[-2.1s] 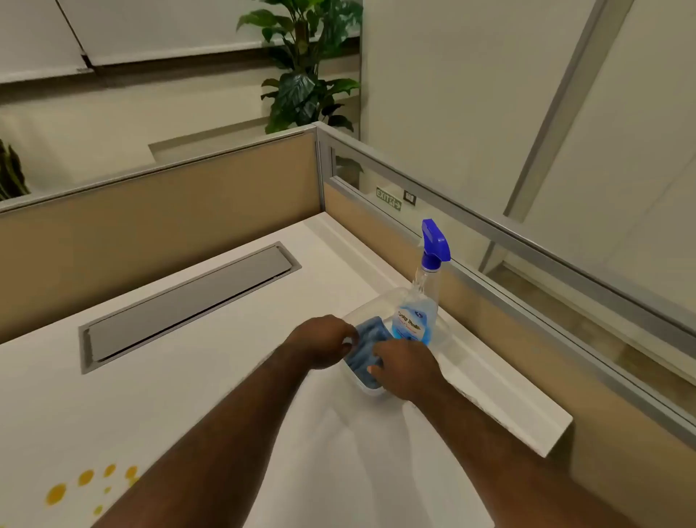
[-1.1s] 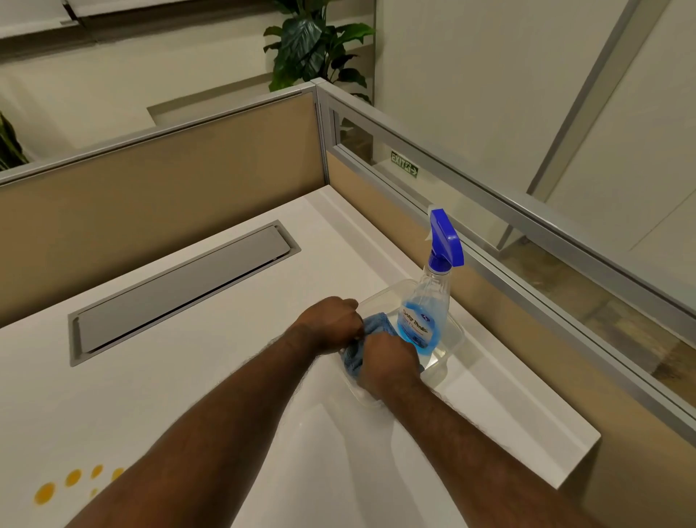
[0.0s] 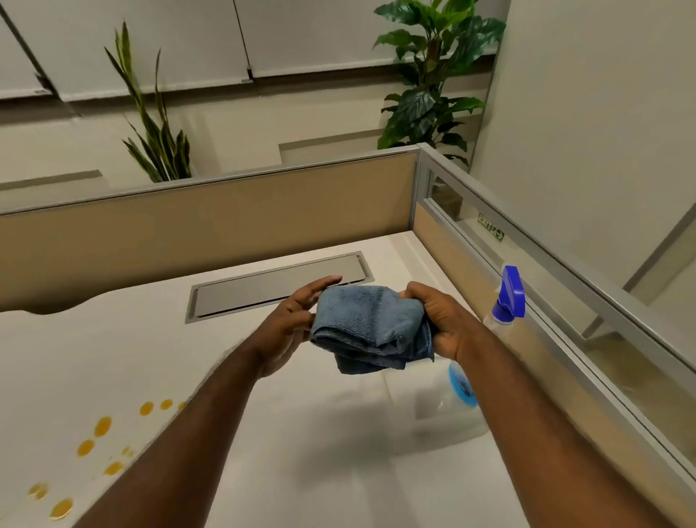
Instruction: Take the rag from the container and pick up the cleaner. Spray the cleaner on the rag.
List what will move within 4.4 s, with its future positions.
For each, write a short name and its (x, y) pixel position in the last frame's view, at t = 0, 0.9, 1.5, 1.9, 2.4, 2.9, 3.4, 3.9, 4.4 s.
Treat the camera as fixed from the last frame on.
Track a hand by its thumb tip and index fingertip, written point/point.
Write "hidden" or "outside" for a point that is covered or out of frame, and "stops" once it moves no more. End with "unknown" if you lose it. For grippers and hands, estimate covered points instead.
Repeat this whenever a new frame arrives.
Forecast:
blue rag: (371, 327) (294, 376) (259, 357) (223, 332) (197, 322) (198, 323) (199, 325) (196, 331) (187, 359)
spray bottle of blue cleaner: (489, 335) (489, 335) (471, 353) (433, 333) (267, 431) (269, 417) (277, 416) (280, 421) (288, 408)
left hand: (320, 327)/(343, 287) (265, 331)/(277, 335) (226, 319)/(242, 317) (190, 300)/(204, 308) (160, 294)/(177, 298) (161, 296)/(179, 297) (163, 297)/(178, 299) (157, 303)/(174, 303) (137, 338)/(158, 333)
right hand: (395, 305)/(402, 308) (481, 357)/(514, 372) (481, 288)/(486, 291) (448, 259)/(441, 254) (221, 338)/(222, 346) (218, 330)/(222, 334) (226, 338)/(231, 336) (235, 348)/(240, 340) (269, 345)/(270, 343)

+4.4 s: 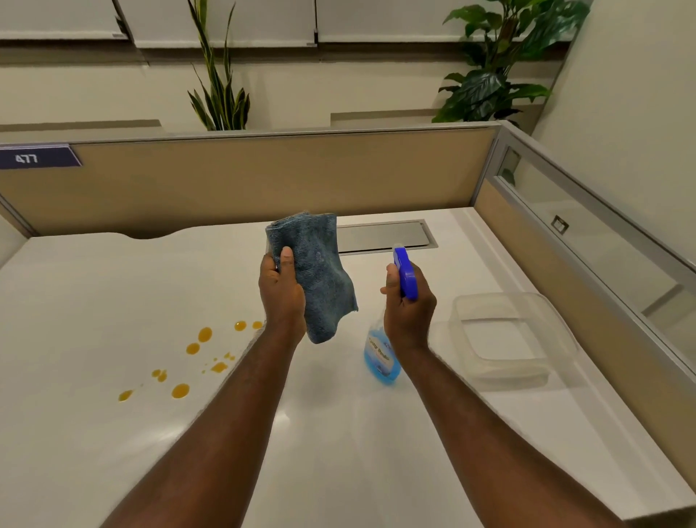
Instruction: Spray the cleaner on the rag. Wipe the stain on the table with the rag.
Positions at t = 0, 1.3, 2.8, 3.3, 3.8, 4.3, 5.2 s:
blue rag: (316, 274) (310, 331) (311, 358) (298, 345) (235, 340) (236, 341) (171, 350)
spray bottle of blue cleaner: (388, 331) (408, 340) stops
left hand: (284, 248)/(292, 250) (275, 301)/(289, 299) (88, 430)/(66, 404) (77, 432)/(60, 402) (77, 431)/(60, 401) (76, 430)/(55, 398) (70, 429)/(50, 401)
right hand: (394, 269)/(396, 268) (389, 350)/(396, 349) (285, 329)/(300, 320) (265, 326)/(297, 306) (190, 324)/(217, 303) (192, 334)/(220, 305) (107, 367)/(129, 337)

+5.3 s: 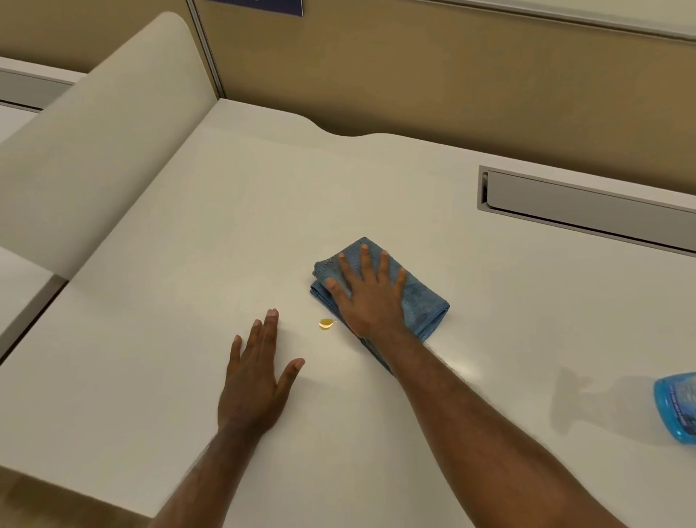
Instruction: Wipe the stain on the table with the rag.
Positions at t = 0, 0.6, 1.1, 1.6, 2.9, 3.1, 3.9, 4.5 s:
blue rag: (382, 298) (416, 298) (409, 299) (374, 337) (391, 300) (339, 312) (591, 468) (424, 426)
left hand: (298, 357)/(272, 312) (294, 357)/(269, 312) (293, 357)/(270, 312) (292, 357)/(266, 312) (286, 359)/(262, 315) (281, 357)/(254, 314) (286, 359)/(264, 319) (283, 360)/(263, 319)
right hand: (329, 283)/(345, 253) (393, 274)/(425, 253) (352, 281)/(390, 253) (334, 347)/(347, 311) (335, 288)/(358, 260) (298, 325)/(307, 290) (558, 430)/(588, 410) (388, 418)/(403, 376)

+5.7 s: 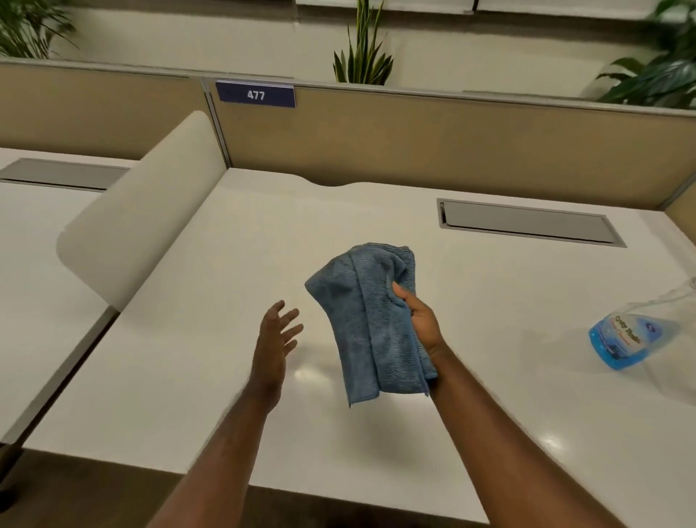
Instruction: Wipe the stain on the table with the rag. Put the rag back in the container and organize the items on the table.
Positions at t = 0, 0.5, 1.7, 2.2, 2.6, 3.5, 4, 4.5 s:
blue rag: (372, 321) (527, 377) outside outside outside outside outside outside
clear plastic container: (674, 354) (674, 354) (674, 354) (674, 354) (674, 354) (674, 354) (674, 354) outside
left hand: (282, 308)/(298, 302) (494, 327)/(501, 321) outside outside outside outside outside outside
right hand: (390, 284)/(373, 286) (553, 341)/(516, 332) outside outside outside outside outside outside

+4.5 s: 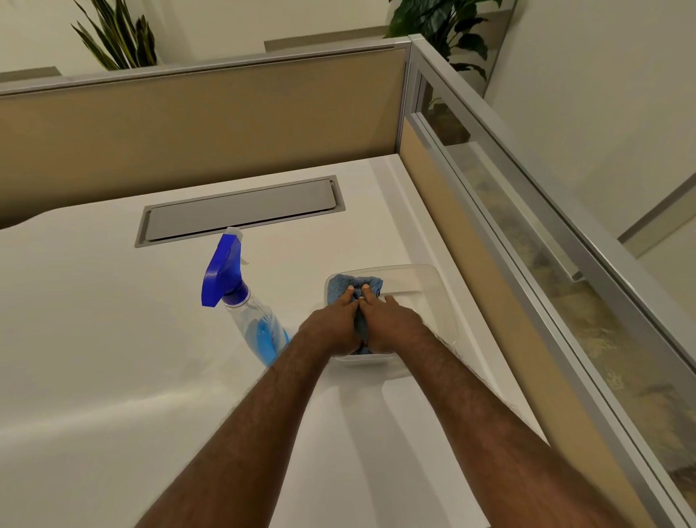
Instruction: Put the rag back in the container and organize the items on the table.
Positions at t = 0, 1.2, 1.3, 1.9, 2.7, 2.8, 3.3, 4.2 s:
blue rag: (356, 305) (396, 302) (395, 302) (404, 310) stops
spray bottle of blue cleaner: (251, 314) (251, 314) (251, 314) (251, 314) (260, 310) (278, 295) (468, 237) (489, 274)
clear plastic container: (389, 316) (435, 309) stops
left hand: (364, 342)/(362, 295) (415, 344)/(406, 295) (414, 345)/(403, 295) (410, 347)/(405, 309) (280, 401)/(248, 354) (287, 399)/(255, 349) (309, 384)/(281, 338) (314, 386)/(286, 340)
right hand: (361, 346)/(356, 292) (402, 346)/(396, 288) (403, 346)/(397, 290) (410, 308)/(407, 286) (238, 323)/(271, 304) (254, 311)/(286, 290) (440, 252)/(486, 223) (466, 291)/(501, 271)

